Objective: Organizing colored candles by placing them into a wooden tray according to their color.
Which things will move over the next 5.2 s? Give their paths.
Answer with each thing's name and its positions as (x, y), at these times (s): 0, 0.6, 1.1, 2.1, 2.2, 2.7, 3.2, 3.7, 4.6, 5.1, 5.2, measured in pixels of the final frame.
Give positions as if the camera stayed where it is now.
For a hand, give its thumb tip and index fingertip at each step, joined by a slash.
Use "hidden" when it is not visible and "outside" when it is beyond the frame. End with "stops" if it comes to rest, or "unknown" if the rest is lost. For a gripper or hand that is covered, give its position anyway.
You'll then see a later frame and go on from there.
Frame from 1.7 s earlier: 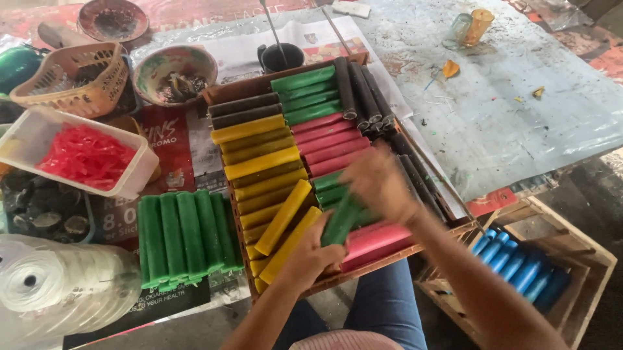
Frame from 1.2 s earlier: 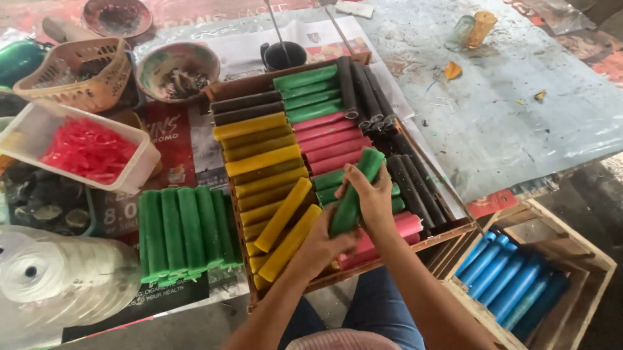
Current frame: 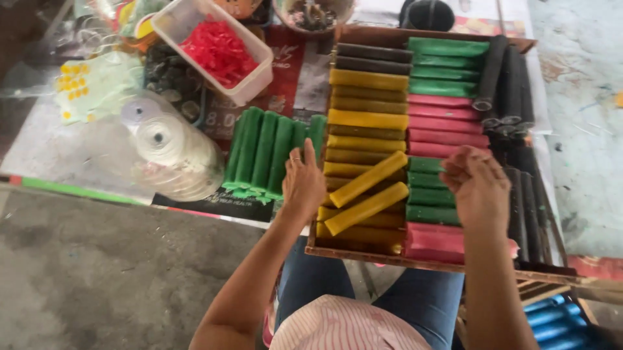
green candle: (442, 88) (442, 88) (445, 84) (448, 98) (452, 113) (443, 194) (433, 217) (451, 199) (306, 140) hidden hidden
left hand: (315, 169)/(306, 141) (430, 166)/(432, 150) (421, 98)/(425, 79) (431, 85)/(409, 100) (412, 108)/(402, 126) (404, 190)/(414, 211) (451, 189)/(455, 194) (436, 245)/(443, 201) (311, 164)/(293, 138) (328, 125)/(322, 105) (326, 122)/(322, 112)
right hand: (473, 158)/(465, 156) (475, 200)/(477, 191) (491, 216)/(484, 206) (467, 212)/(460, 203) (440, 197)/(441, 175) (510, 143)/(503, 141) (455, 157)/(455, 157) (477, 143)/(477, 151) (401, 144)/(406, 133) (416, 186)/(412, 176) (387, 212)/(382, 200)

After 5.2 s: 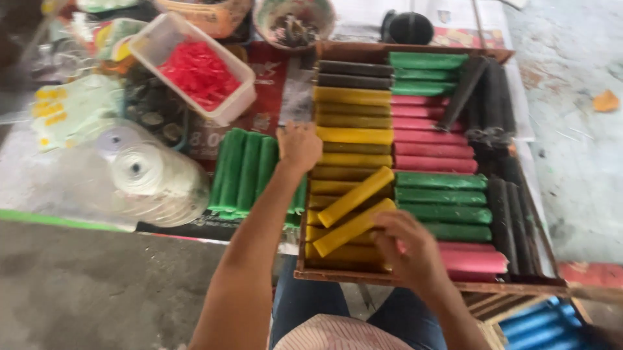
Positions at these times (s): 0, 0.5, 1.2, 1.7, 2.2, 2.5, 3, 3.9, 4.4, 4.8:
green candle: (427, 61) (427, 61) (432, 60) (433, 43) (415, 192) (421, 209) (438, 225) (468, 206) (420, 198) (267, 159)
left hand: (314, 139)/(309, 129) (333, 116)/(332, 106) (413, 73)/(408, 50) (423, 52)/(426, 50) (400, 233)/(405, 209) (409, 247)/(408, 217) (427, 274)/(428, 255) (426, 263)/(436, 243) (402, 232)/(402, 207) (275, 190)/(252, 168)
right hand: (377, 235)/(371, 223) (417, 238)/(410, 223) (461, 249)/(454, 236) (464, 229)/(451, 220) (407, 190)/(398, 191) (527, 156)/(500, 151) (478, 183)/(458, 180) (534, 161)/(511, 173) (486, 158)/(470, 162) (461, 186)/(454, 176)

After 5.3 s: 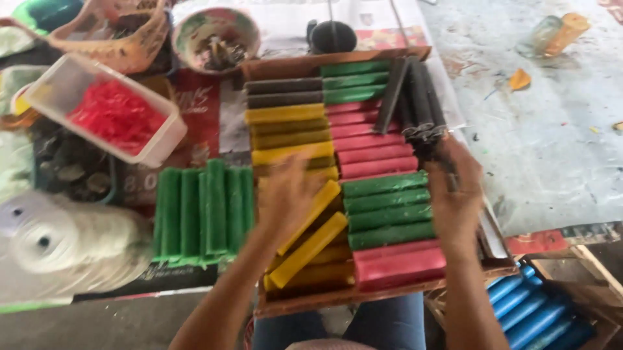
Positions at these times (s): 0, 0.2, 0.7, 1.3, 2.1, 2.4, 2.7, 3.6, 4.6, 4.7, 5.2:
green candle: (353, 94) (353, 94) (362, 93) (358, 83) (372, 219) (369, 230) (376, 231) (392, 223) (192, 197) (193, 205) (193, 205)
left hand: (316, 172)/(307, 156) (379, 119)/(380, 121) (347, 104)/(347, 87) (352, 87)/(336, 101) (349, 228)/(372, 243) (391, 215)/(388, 223) (377, 194)/(396, 227) (362, 259)/(366, 236) (237, 193)/(219, 176) (292, 168)/(294, 158) (342, 100)/(337, 80)
right hand: (439, 167)/(444, 146) (391, 177)/(401, 143) (416, 220)/(416, 197) (406, 229)/(398, 212) (455, 165)/(423, 148) (394, 168)/(389, 165) (396, 180)/(388, 167) (431, 156)/(410, 170) (436, 200)/(434, 196) (418, 204)/(421, 194) (444, 226)/(436, 211)

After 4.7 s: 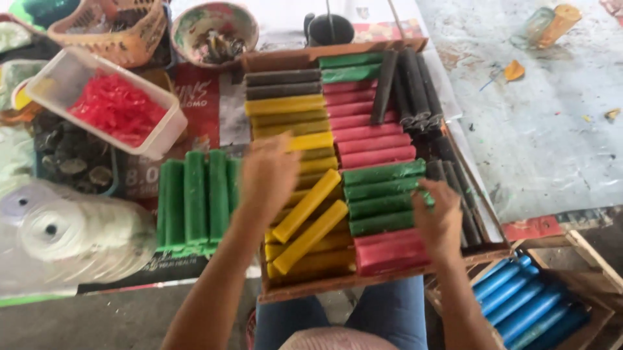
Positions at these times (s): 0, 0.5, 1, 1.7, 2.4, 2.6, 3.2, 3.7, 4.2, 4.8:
green candle: (350, 74) (354, 74) (355, 77) (370, 142) (383, 201) (395, 182) (381, 190) (373, 194) (359, 196) (313, 186)
left hand: (293, 160)/(295, 151) (340, 95)/(334, 75) (339, 88)/(335, 76) (359, 179)/(355, 152) (370, 211)/(380, 222) (399, 234)/(392, 190) (380, 237)/(381, 213) (358, 197)/(380, 220) (339, 198)/(350, 184) (333, 193)/(318, 187)
right hand: (416, 194)/(419, 183) (442, 212)/(434, 198) (430, 210)/(425, 198) (342, 198)/(327, 176) (409, 143)/(392, 144) (395, 145)/(391, 152) (374, 156)/(392, 144) (382, 165)/(346, 173) (402, 175)/(389, 177) (349, 205)/(341, 196)

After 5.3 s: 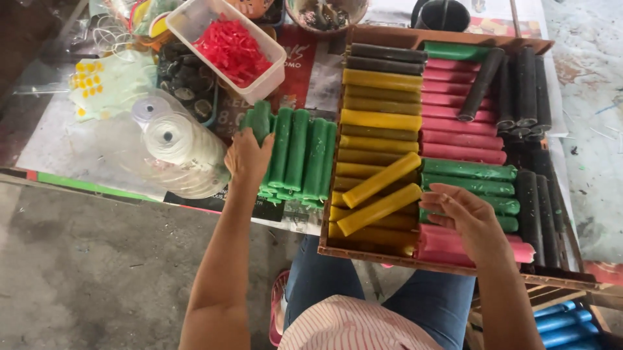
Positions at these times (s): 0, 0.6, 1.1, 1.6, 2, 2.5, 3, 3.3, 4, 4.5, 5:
green candle: (259, 131) (261, 144) stops
green candle: (456, 52) (456, 52) (464, 49) (479, 26) (456, 184) (442, 193) (427, 181) (402, 168) (247, 130) (249, 144) (249, 144)
left hand: (271, 138)/(253, 138) (423, 96)/(430, 74) (439, 67)/(440, 48) (468, 32)/(450, 38) (424, 185)/(428, 210) (434, 192)/(434, 208) (400, 167)/(408, 181) (374, 154)/(377, 152) (254, 126)/(241, 120) (433, 157)/(437, 148) (448, 173)/(432, 161)
right hand: (444, 200)/(433, 187) (503, 199)/(515, 181) (518, 232)/(514, 213) (518, 215)/(510, 202) (436, 166)/(431, 165) (492, 149)/(474, 145) (475, 155)/(464, 139) (416, 197)/(433, 176) (412, 219)/(402, 205) (489, 203)/(503, 183) (524, 226)/(528, 211)

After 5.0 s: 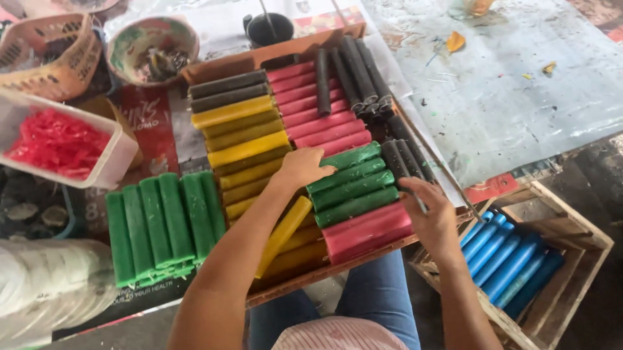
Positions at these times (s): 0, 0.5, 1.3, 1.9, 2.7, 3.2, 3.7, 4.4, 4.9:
green candle: (344, 159) (446, 163) (465, 223) (462, 222) (469, 230) (527, 215) (501, 212) (418, 221) (127, 216)
left hand: (335, 170)/(320, 163) (423, 184)/(432, 173) (451, 272)/(455, 244) (425, 261)/(425, 234) (456, 267)/(455, 258) (471, 312)/(469, 258) (470, 250)/(488, 215) (404, 257)/(404, 259) (157, 232)/(128, 229)
right hand: (403, 196)/(399, 182) (415, 171)/(397, 150) (503, 187)/(482, 177) (501, 187)/(479, 179) (523, 202)/(536, 194) (562, 175)/(532, 171) (528, 170)/(497, 167) (500, 144)/(501, 154) (473, 151)/(462, 142)

